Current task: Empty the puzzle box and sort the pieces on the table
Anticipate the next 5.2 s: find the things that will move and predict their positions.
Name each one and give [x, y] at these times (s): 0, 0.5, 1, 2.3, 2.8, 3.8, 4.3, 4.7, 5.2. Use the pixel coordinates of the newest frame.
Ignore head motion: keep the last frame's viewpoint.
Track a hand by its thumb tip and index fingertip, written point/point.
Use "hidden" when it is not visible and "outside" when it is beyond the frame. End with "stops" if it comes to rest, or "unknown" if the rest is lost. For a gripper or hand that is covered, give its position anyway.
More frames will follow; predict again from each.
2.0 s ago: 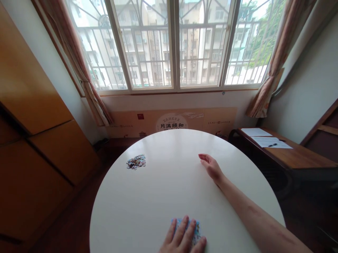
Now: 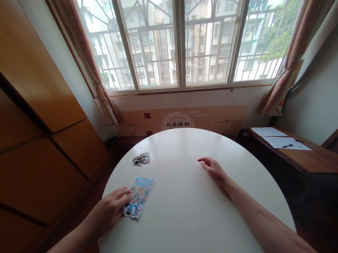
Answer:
blue Bluey puzzle package: [139, 197] [128, 181] [128, 181] [126, 182] stops
left hand: [126, 205]/[132, 204] [113, 191]/[121, 188] [118, 183]/[126, 181] [171, 179]/[179, 172] [171, 179]/[179, 172] [178, 182]/[179, 172] stops
right hand: [202, 164]/[198, 162] [202, 164]/[198, 162] [202, 165]/[198, 162] [204, 167]/[204, 156] [203, 168]/[202, 159] unknown

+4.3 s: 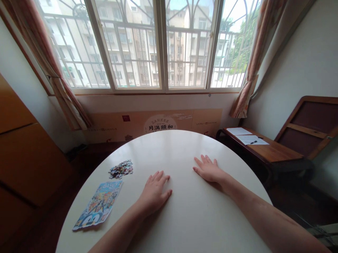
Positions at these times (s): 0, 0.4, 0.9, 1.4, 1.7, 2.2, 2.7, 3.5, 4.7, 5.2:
blue Bluey puzzle package: [99, 204] [99, 204] [99, 204] [99, 204] [99, 204] [99, 204] [99, 204] [107, 202] [117, 209] [137, 230]
left hand: [169, 191]/[168, 178] [169, 191]/[169, 178] [169, 192]/[169, 179] [169, 194]/[169, 180] [169, 195]/[169, 180] [168, 194]/[169, 180] [169, 194]/[169, 179] [110, 207]/[119, 188] [122, 199]/[119, 187] [138, 210]/[136, 192]

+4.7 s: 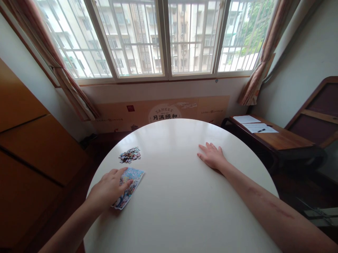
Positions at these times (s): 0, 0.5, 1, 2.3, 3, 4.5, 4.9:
blue Bluey puzzle package: [127, 188] [145, 204] [177, 221] [187, 231] stops
pile of colorful puzzle pieces: [130, 155] [130, 155] [130, 155] [130, 155] [138, 153] [180, 179] [178, 176]
left hand: [131, 179]/[127, 170] [145, 188]/[143, 174] [177, 202]/[167, 196] [128, 151]/[127, 145] [144, 155]/[144, 147] [184, 167]/[188, 165] [173, 159]/[174, 156]

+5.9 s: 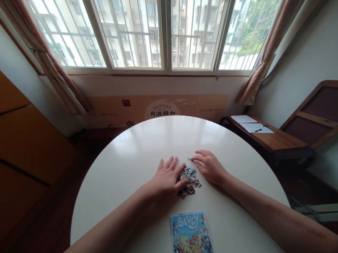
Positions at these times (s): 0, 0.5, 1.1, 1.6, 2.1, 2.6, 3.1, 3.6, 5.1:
light blue puzzle piece: [189, 159] hidden hidden [150, 150] stops
blue and white puzzle piece: hidden [172, 184] [172, 184] [172, 184] [172, 184] [172, 184] [174, 184] [149, 164] hidden
left hand: [189, 182]/[186, 164] [171, 162]/[178, 157] [164, 155]/[162, 159] [147, 149]/[150, 145] [147, 149]/[149, 148] [151, 149]/[153, 148] [173, 188]/[168, 185] [147, 165]/[149, 165] [142, 149]/[144, 147]
right hand: [196, 162]/[192, 160] [182, 160]/[176, 161] [200, 152]/[193, 152] [199, 154]/[194, 154] [200, 155]/[194, 155] [195, 161]/[189, 163] stops

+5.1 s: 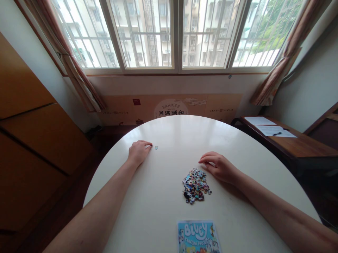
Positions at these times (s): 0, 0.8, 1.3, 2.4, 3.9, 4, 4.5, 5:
left hand: [150, 147]/[152, 146] [155, 147]/[156, 145] [150, 146]/[151, 143] [148, 146]/[150, 144] [150, 146]/[151, 143] [151, 146]/[152, 143] [153, 147]/[155, 145] [166, 150]/[168, 148]

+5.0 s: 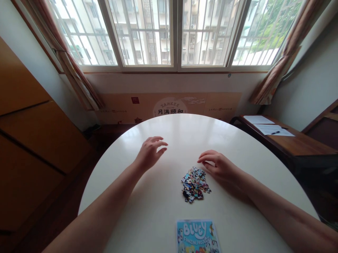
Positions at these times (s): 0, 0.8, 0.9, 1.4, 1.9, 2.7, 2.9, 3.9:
small patterned puzzle piece: hidden [194, 164] [192, 163] [183, 158] [173, 160] [169, 158] [169, 158] [157, 146]
left hand: [165, 148]/[167, 147] [187, 171]/[195, 174] [186, 168]/[194, 170] [181, 163]/[184, 161] [171, 160]/[171, 163] [157, 162]/[160, 156] [168, 170]/[169, 159] [151, 157]/[156, 146]
right hand: [204, 163]/[198, 164] [202, 165]/[196, 168] [204, 164]/[193, 164] [207, 160]/[198, 162] [206, 175]/[200, 172] stops

